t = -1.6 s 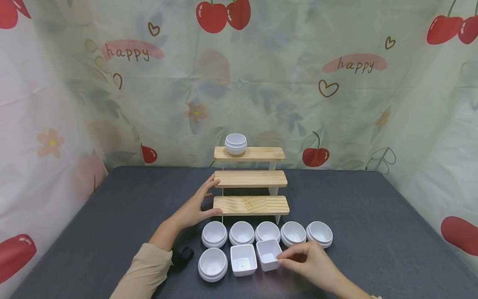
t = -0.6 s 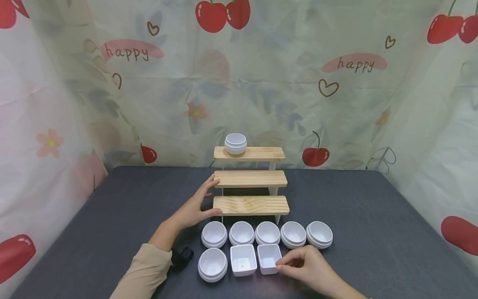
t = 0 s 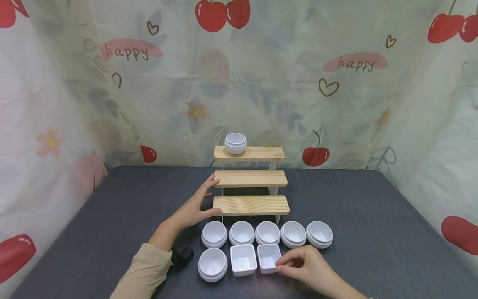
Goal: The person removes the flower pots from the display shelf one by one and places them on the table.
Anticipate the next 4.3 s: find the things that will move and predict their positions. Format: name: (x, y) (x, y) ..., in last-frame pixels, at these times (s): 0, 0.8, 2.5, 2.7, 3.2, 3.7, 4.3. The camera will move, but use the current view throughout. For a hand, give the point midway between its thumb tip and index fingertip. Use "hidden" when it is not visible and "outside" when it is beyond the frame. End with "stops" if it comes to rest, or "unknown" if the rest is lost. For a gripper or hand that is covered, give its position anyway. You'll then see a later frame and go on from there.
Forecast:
right hand: (276, 263) (280, 250) (254, 154) (249, 149) (242, 143) stops

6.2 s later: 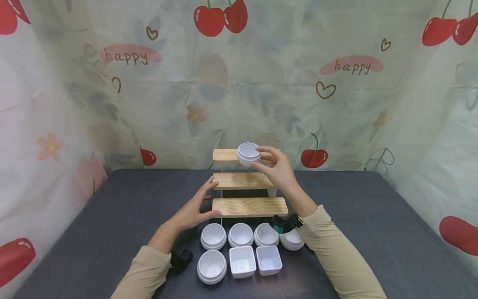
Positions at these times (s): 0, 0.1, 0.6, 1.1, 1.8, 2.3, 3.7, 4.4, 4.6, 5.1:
white round ribbed flower pot: (248, 154) (249, 155) (253, 160) (256, 166) (260, 176) (266, 185) (279, 206) (289, 216) (291, 218) (295, 225)
right hand: (253, 156) (254, 157) (258, 162) (261, 168) (266, 178) (271, 188) (286, 208) (296, 216) (298, 219) (304, 225)

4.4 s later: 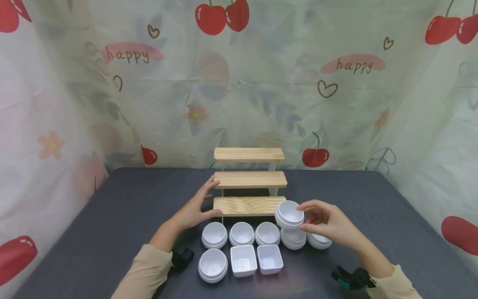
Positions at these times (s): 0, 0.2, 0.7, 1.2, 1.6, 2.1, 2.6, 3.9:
white round ribbed flower pot: (290, 215) (292, 217) (297, 225) (300, 230) (300, 237) (300, 244) (300, 250) (298, 259)
right hand: (297, 215) (300, 218) (305, 224) (308, 229) (308, 234) (309, 241) (309, 246) (307, 257)

